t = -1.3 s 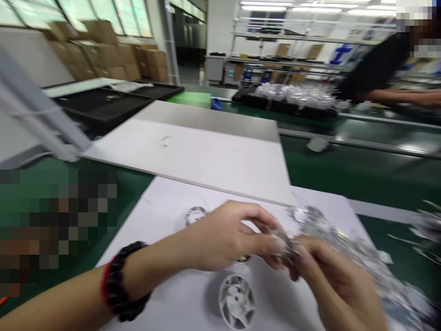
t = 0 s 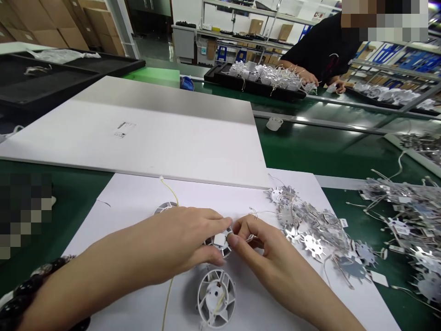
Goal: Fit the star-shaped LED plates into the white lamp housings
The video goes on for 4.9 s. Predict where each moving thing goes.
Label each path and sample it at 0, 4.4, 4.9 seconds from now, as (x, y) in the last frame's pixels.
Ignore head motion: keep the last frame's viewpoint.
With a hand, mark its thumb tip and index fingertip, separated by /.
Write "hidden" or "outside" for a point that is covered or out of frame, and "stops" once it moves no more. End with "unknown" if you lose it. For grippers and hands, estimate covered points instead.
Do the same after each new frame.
star-shaped LED plate: (220, 239) (222, 201) (222, 201)
round white lamp housing: (219, 242) (222, 204) (222, 204)

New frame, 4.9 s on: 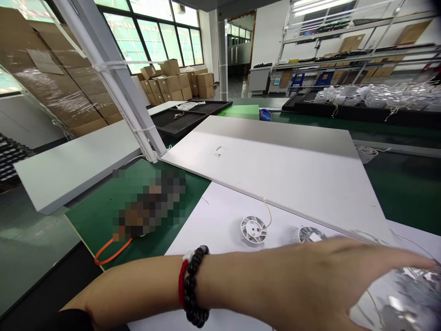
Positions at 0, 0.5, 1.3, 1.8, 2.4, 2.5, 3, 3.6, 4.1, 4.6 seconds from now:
star-shaped LED plate: hidden outside outside outside (399, 317) (397, 327) outside outside outside outside
left hand: outside outside/(421, 317) outside/(431, 324) outside/(430, 297) (422, 321)/outside outside outside outside outside outside

